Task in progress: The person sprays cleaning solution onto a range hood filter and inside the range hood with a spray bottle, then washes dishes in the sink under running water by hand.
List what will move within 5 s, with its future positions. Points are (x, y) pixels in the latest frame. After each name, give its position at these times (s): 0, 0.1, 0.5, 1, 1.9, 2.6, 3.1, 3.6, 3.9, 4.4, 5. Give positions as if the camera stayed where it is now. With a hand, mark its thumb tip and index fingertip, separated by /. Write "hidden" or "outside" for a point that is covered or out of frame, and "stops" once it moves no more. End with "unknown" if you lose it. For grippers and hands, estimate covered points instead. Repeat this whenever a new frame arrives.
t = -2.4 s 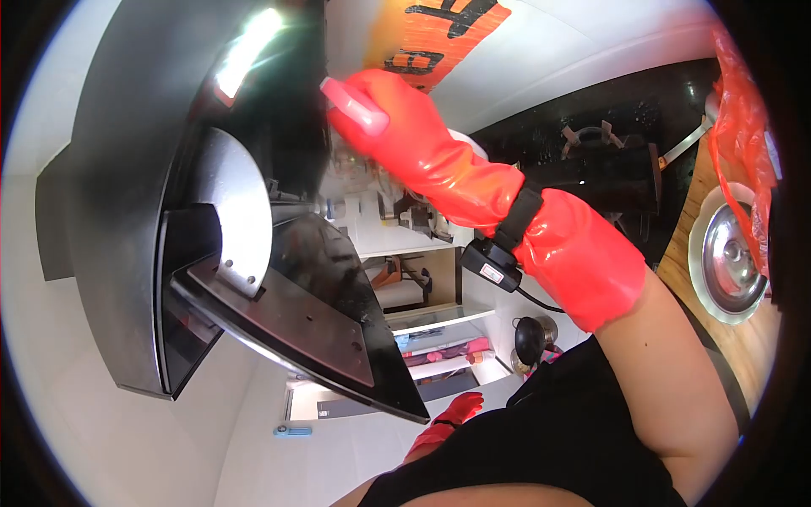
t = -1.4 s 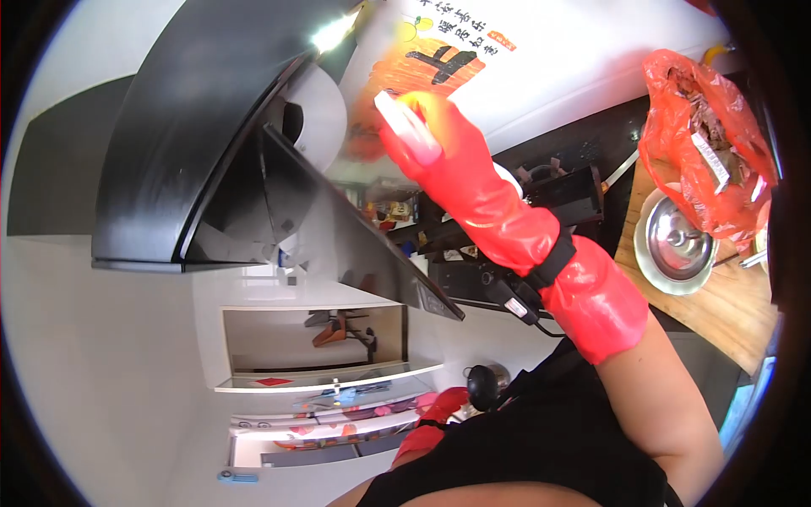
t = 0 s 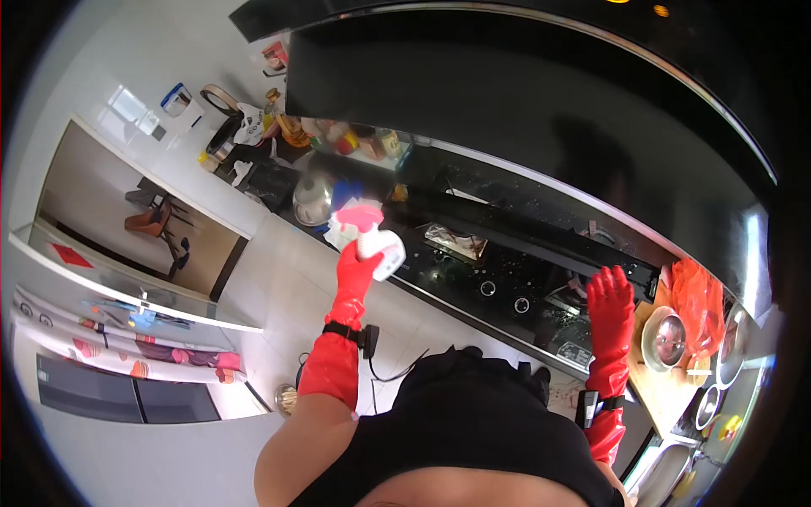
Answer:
white spray bottle with pink trigger: (375, 243) (357, 233) (365, 226) (371, 230) (371, 230) hidden hidden hidden hidden hidden hidden
white rice bowl: hidden hidden hidden (628, 500) (628, 500) (628, 500) (628, 500) (628, 500) (628, 500) (627, 499) (650, 480)
left hand: (381, 254)/(370, 239) (363, 239)/(351, 227) (370, 231)/(357, 223) (363, 247)/(355, 242) (605, 458)/(614, 450) (669, 469)/(672, 466) (681, 470)/(687, 466) (713, 449)/(710, 448) (716, 442)/(712, 446) (694, 458)/(689, 458) (665, 479)/(659, 473)
right hand: (626, 292)/(617, 270) (630, 303)/(626, 280) (634, 354)/(632, 329) (654, 409)/(656, 385) outside outside outside/(650, 504) (660, 499)/(662, 492) (627, 506)/(623, 505) outside (647, 492)/(642, 493)

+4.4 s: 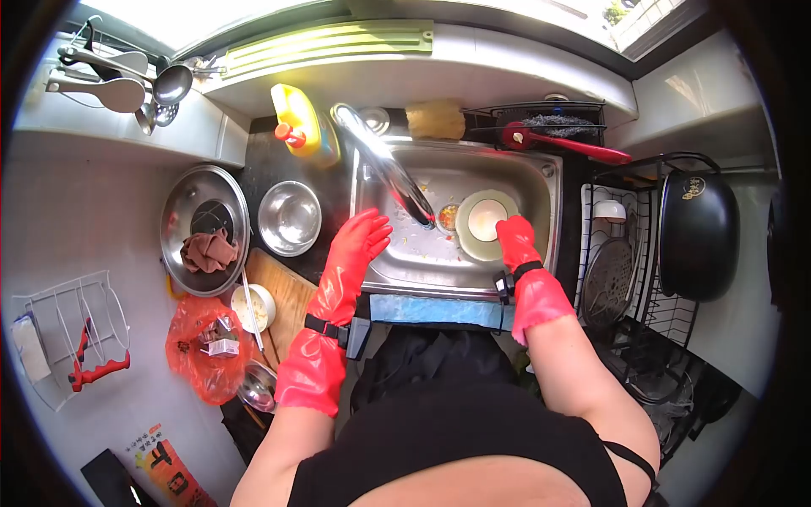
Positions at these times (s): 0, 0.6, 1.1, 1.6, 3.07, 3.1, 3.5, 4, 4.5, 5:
white rice bowl: (488, 219) (441, 236) (427, 242) (446, 235) (385, 224) (394, 229) (438, 225) (441, 228) (443, 219) (432, 224)
left hand: (366, 220)/(375, 211) (423, 253)/(421, 244) (423, 260)/(434, 263) (372, 253)/(372, 240) (321, 167)/(316, 149) (336, 177)/(334, 158) (395, 196)/(397, 186) (438, 259)/(450, 225) (441, 236)/(443, 219) (444, 241)/(441, 232)
right hand: (503, 228)/(507, 230) (462, 237)/(466, 239) (432, 245)/(450, 221) (456, 236)/(472, 214) (401, 231)/(406, 213) (411, 236)/(415, 218) (456, 234)/(459, 217) (450, 233)/(456, 217) (455, 220)/(463, 210) (446, 224)/(445, 221)

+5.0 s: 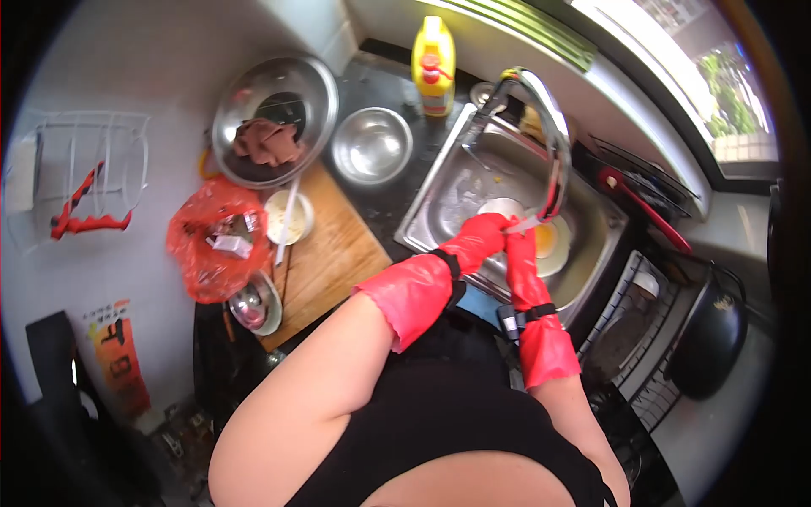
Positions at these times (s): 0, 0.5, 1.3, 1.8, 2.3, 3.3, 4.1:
left hand: (509, 238)/(509, 228) (502, 256)/(517, 240) (497, 251)/(499, 245) (501, 226)/(496, 234) (511, 231)/(506, 226) (501, 256)/(503, 239) (492, 213)/(490, 205)
right hand: (513, 223)/(512, 220) (512, 226)/(505, 229) (511, 218)/(502, 218) (502, 219)/(497, 215) (504, 219)/(495, 216) (512, 215)/(515, 209) (503, 223)/(507, 215)

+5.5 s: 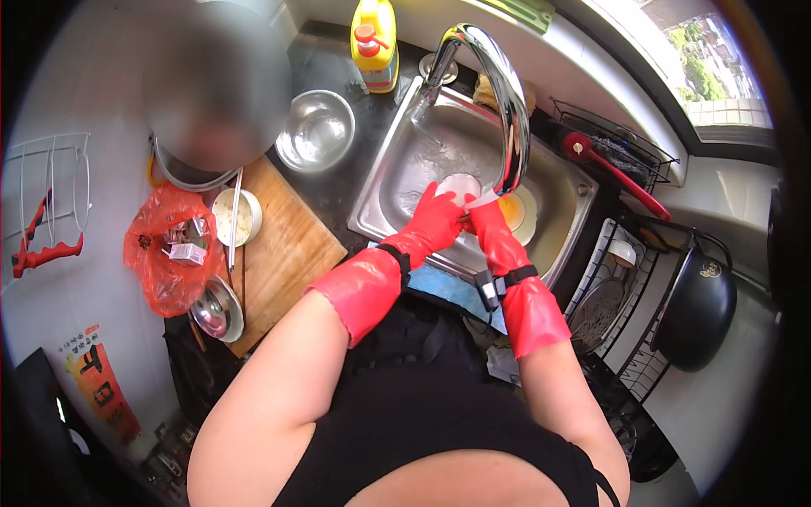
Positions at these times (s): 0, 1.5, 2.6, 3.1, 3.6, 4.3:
white rice bowl: (459, 195) (461, 196) (302, 141) (314, 131) stops
small white sauce bowl: (509, 210) (509, 210) (505, 209) (491, 208) (507, 214) (457, 188)
left hand: (465, 223)/(468, 210) (441, 201)/(445, 213) (313, 160)/(332, 169) (310, 143)/(327, 148) (399, 195)/(407, 193) (462, 202)/(466, 203)
right hand: (470, 194)/(469, 200) (469, 196)/(468, 188) (507, 219)/(509, 216) (497, 222)/(504, 205) (509, 218)/(526, 206) (461, 198)/(473, 187)

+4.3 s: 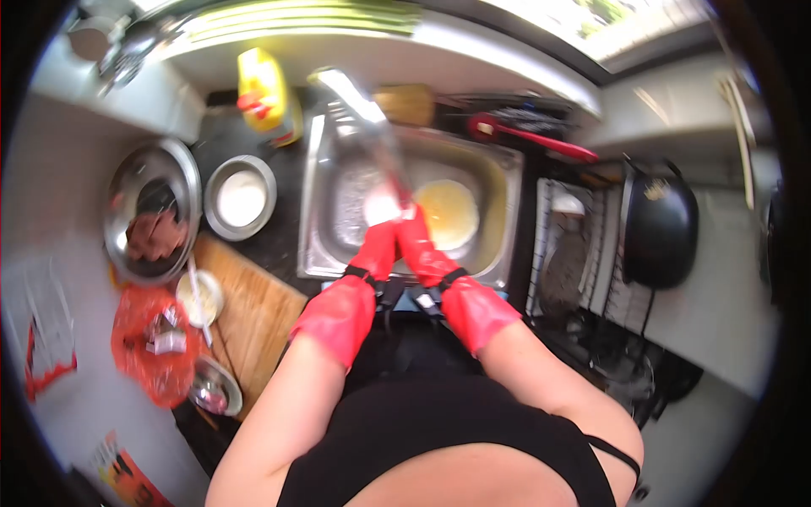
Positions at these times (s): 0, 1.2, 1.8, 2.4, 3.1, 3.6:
small white sauce bowl: (385, 207) (421, 235) (398, 225) (389, 212) (392, 228) (391, 224)
left hand: (396, 217)/(401, 216) (422, 253)/(416, 246) (400, 232)/(409, 212) (388, 240)/(393, 226) (411, 241)/(414, 235) (410, 244)/(406, 238)
right hand: (393, 214)/(402, 200) (412, 216)/(406, 214) (407, 206)/(401, 200) (404, 200)/(403, 202) (403, 220)/(396, 224) (401, 211)/(393, 217)

